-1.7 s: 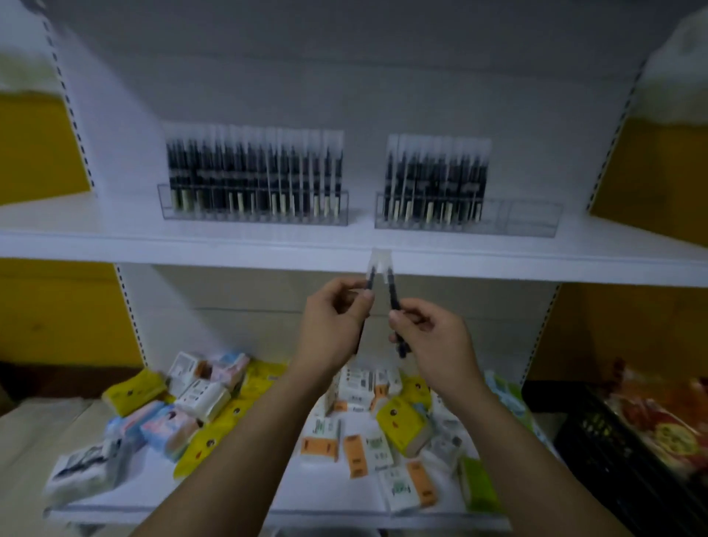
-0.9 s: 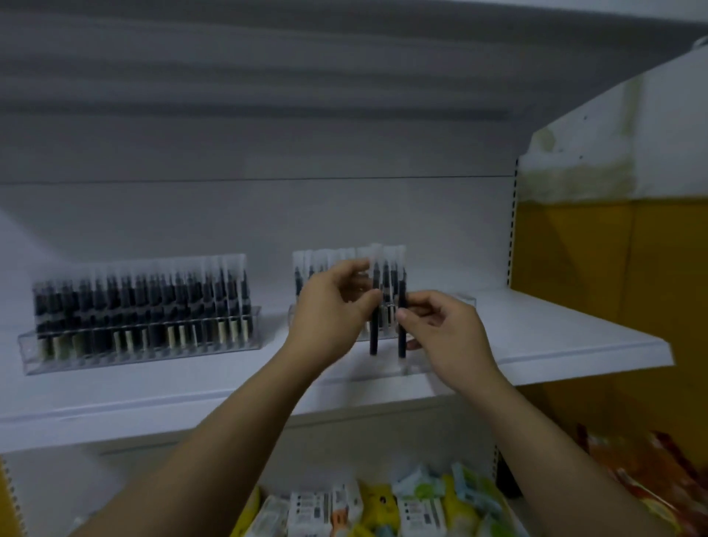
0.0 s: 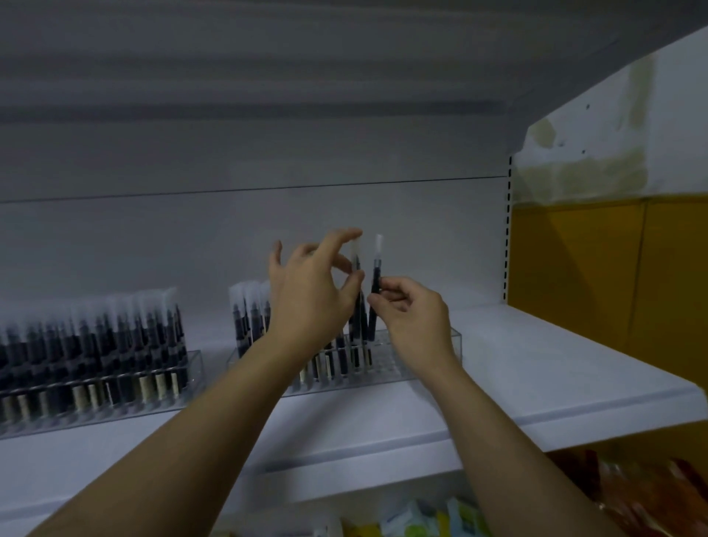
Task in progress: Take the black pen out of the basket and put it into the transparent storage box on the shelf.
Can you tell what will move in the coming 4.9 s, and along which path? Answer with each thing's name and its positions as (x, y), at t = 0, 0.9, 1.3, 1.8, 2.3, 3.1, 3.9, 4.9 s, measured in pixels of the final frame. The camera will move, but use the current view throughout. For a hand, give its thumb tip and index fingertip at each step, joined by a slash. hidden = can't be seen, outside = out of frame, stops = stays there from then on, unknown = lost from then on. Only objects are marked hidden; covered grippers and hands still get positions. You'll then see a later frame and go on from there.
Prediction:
black pen with clear cap: (356, 288) (351, 325) (351, 325) hidden hidden hidden hidden hidden
black pen with clear cap: (375, 288) (366, 322) (365, 324) (365, 324) hidden hidden hidden hidden
left hand: (362, 267)/(356, 227) (351, 305)/(344, 270) (349, 309)/(344, 248) (335, 428)/(323, 356) outside outside outside outside
right hand: (371, 294)/(373, 280) (365, 331)/(363, 316) (362, 333)/(373, 313) (354, 420)/(359, 373) outside outside outside outside

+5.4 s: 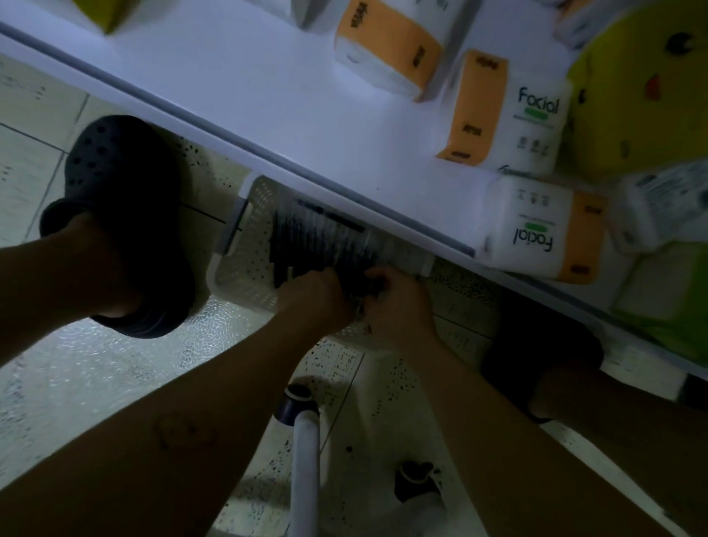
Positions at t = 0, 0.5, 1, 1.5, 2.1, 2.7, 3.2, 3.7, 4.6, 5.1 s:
black pen with clear cap: hidden hidden (379, 295) (383, 306) (590, 414) hidden hidden hidden hidden hidden
left hand: (357, 294)/(334, 286) (342, 290)/(336, 284) (329, 290)/(333, 309) (324, 330)/(332, 327) (516, 535)/(562, 482) unknown
right hand: (368, 299)/(360, 276) (361, 292)/(373, 242) (368, 317)/(365, 320) (370, 339)/(376, 331) outside/(621, 470) unknown

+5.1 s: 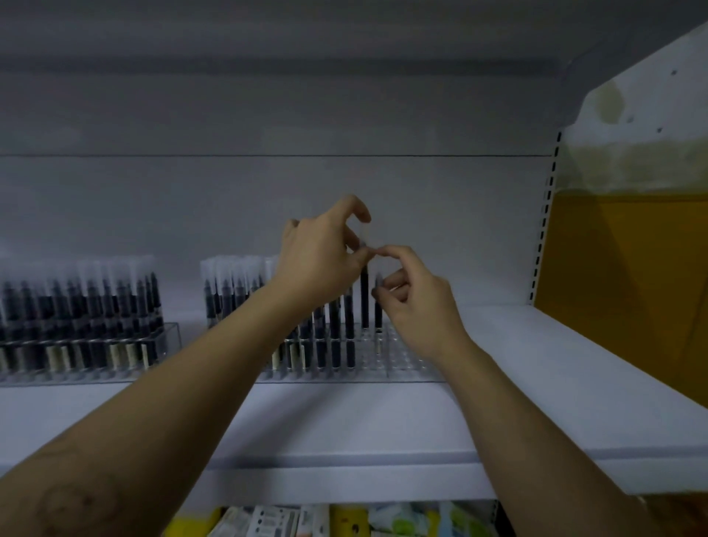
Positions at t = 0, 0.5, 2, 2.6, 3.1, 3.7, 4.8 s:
black pen with clear cap: (364, 279) (368, 296) (364, 306) (364, 306) hidden hidden hidden
left hand: (380, 244)/(370, 219) (372, 265)/(365, 235) (366, 258)/(364, 244) (360, 268)/(363, 222) (305, 367)/(305, 285) outside outside
right hand: (375, 286)/(375, 248) (380, 287)/(379, 247) (375, 284)/(376, 249) (386, 295)/(398, 239) (320, 368)/(328, 283) outside outside

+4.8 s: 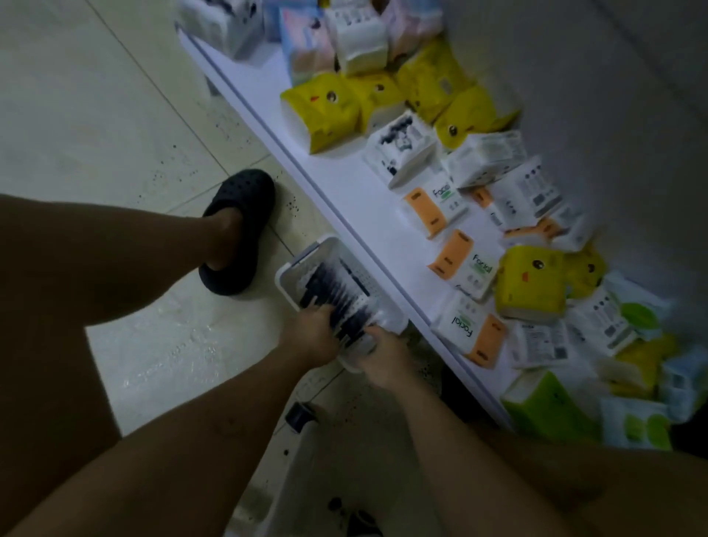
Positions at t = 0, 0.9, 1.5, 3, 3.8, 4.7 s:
left hand: (338, 338)/(333, 313) (336, 304)/(327, 284) (333, 298)/(328, 298) (417, 247)/(396, 270) unknown
right hand: (351, 352)/(365, 326) (345, 325)/(340, 319) (346, 314)/(348, 308) (448, 262)/(447, 260) unknown

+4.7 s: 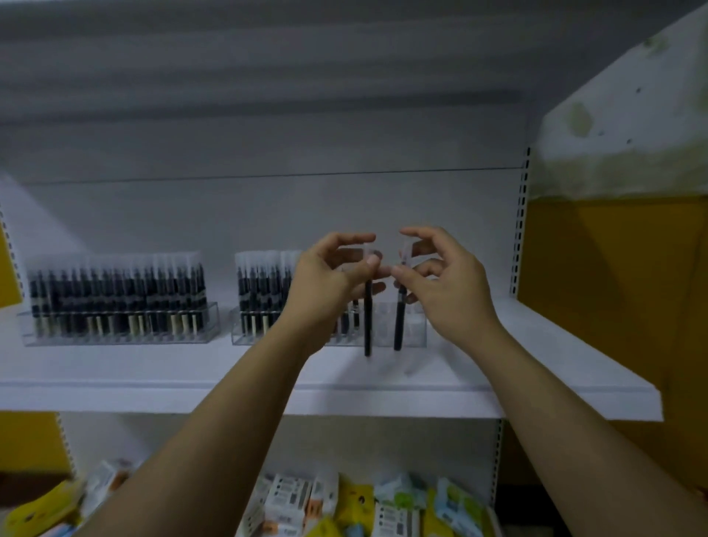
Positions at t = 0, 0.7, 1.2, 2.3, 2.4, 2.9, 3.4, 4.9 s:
black pen with clear cap: (368, 297) (365, 256) (353, 280) (337, 289) (337, 289) hidden hidden hidden
black pen with clear cap: (402, 295) (377, 258) (372, 267) (363, 290) stops
left hand: (374, 261)/(376, 242) (383, 226)/(374, 213) (371, 246)/(359, 234) (339, 262)/(343, 229) (332, 268)/(335, 233) (220, 343)/(217, 291) outside/(140, 496) outside
right hand: (393, 265)/(401, 228) (371, 227)/(384, 208) (367, 250)/(376, 223) (350, 277)/(360, 230) (339, 279)/(348, 227) (219, 345)/(227, 265) outside/(169, 474) outside

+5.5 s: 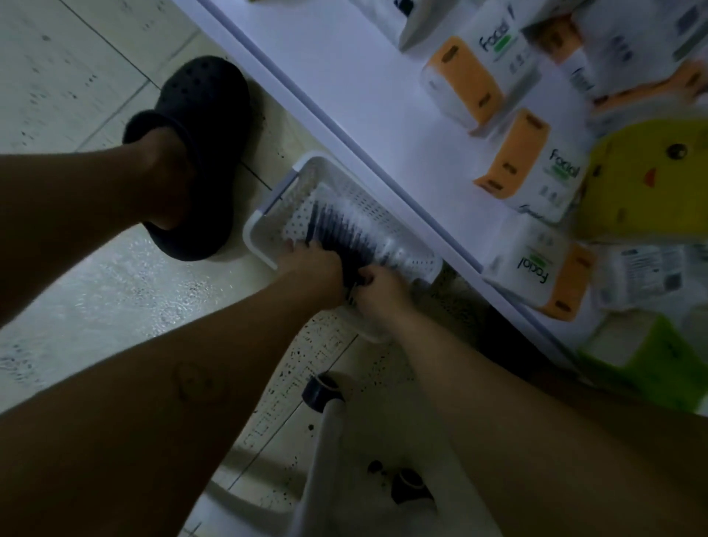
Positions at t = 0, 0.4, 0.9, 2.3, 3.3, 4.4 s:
left hand: (340, 282)/(325, 265) (325, 287)/(320, 268) (327, 268)/(324, 265) (470, 515)/(531, 405) unknown
right hand: (353, 287)/(355, 279) (350, 285)/(352, 279) (370, 285)/(361, 271) (522, 429)/(513, 421) unknown

